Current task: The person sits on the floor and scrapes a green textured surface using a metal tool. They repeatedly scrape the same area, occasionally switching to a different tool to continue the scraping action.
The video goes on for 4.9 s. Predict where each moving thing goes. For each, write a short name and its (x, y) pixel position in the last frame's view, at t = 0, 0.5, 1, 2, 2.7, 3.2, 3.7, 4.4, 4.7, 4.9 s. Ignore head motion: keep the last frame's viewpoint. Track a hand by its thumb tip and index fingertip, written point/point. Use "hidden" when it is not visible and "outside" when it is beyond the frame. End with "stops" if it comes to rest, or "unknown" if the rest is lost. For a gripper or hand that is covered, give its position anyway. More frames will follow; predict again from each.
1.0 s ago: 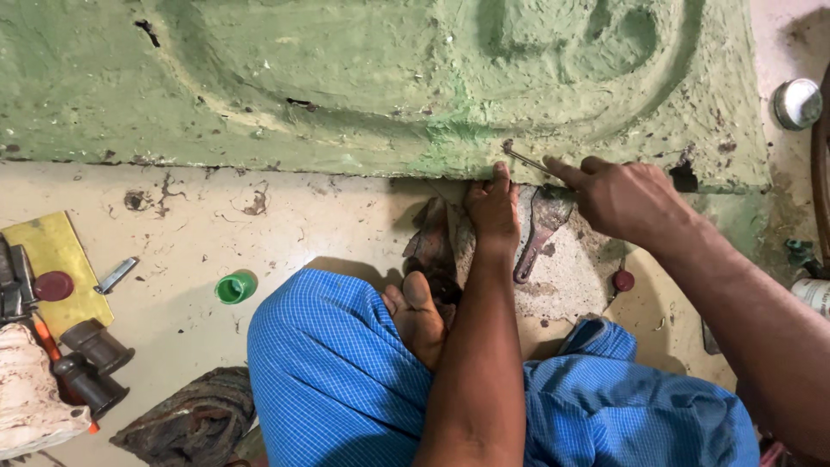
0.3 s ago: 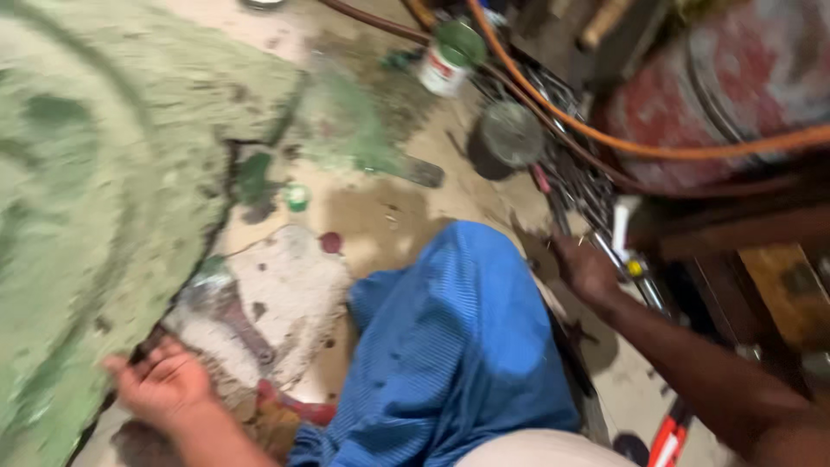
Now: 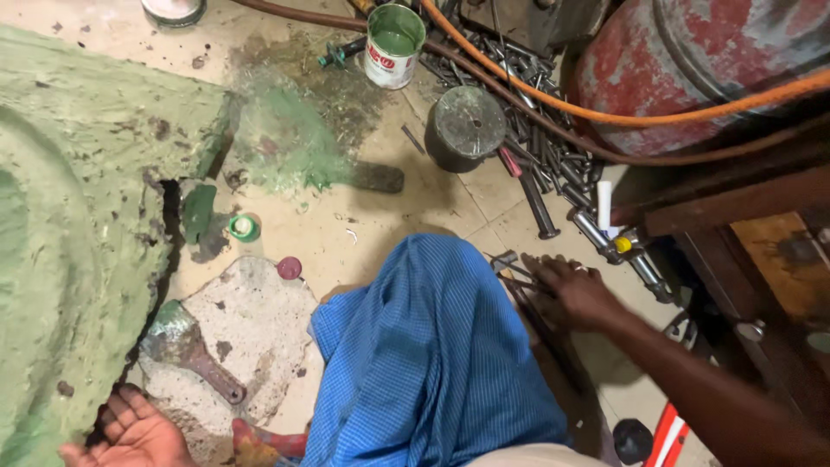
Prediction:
long metal rod with loop handle: hidden hidden (539, 44) outside outside outside outside outside outside outside
left hand: (68, 442)/(91, 405) (72, 455)/(80, 413) (61, 457)/(65, 414) (101, 406)/(143, 385) (104, 399)/(120, 380) (109, 397)/(124, 378) (111, 393)/(128, 382) (107, 391)/(125, 377) (105, 392)/(125, 375) (111, 385)/(128, 375)
right hand: (552, 305)/(539, 260) (521, 52)/(529, 37) (575, 14)/(569, 14) outside outside outside outside outside outside outside

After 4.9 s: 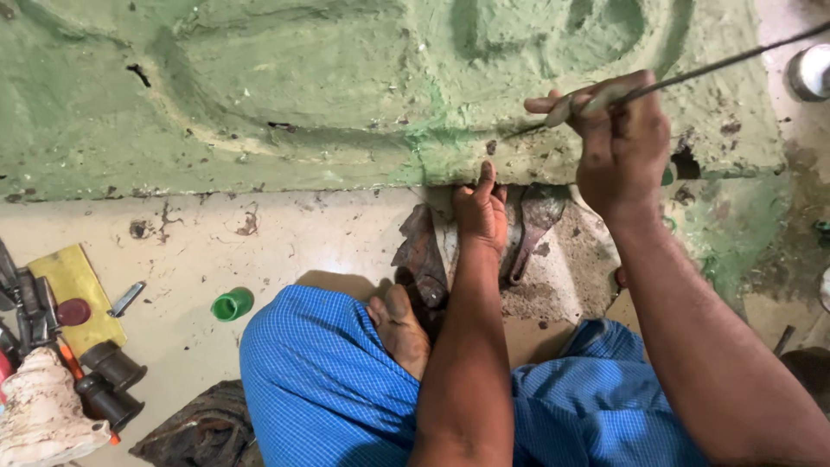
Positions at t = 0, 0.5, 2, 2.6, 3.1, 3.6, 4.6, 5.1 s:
long metal rod with loop handle: (661, 86) (668, 95) (568, 126) (574, 126) (706, 82) (662, 86) (661, 120) (546, 236)
left hand: (488, 169)/(483, 170) (469, 169)/(461, 175) (407, 189)/(412, 185) (406, 187)/(410, 184) (429, 202)/(431, 192) (496, 177)/(487, 175) (495, 182)/(484, 173) (495, 182)/(489, 178)
right hand: (596, 100)/(589, 106) (606, 103)/(607, 116) (514, 146)/(514, 149) (513, 145)/(519, 145) (691, 72)/(710, 57) (611, 99)/(615, 99) (609, 121)/(613, 121) (544, 196)/(532, 208)

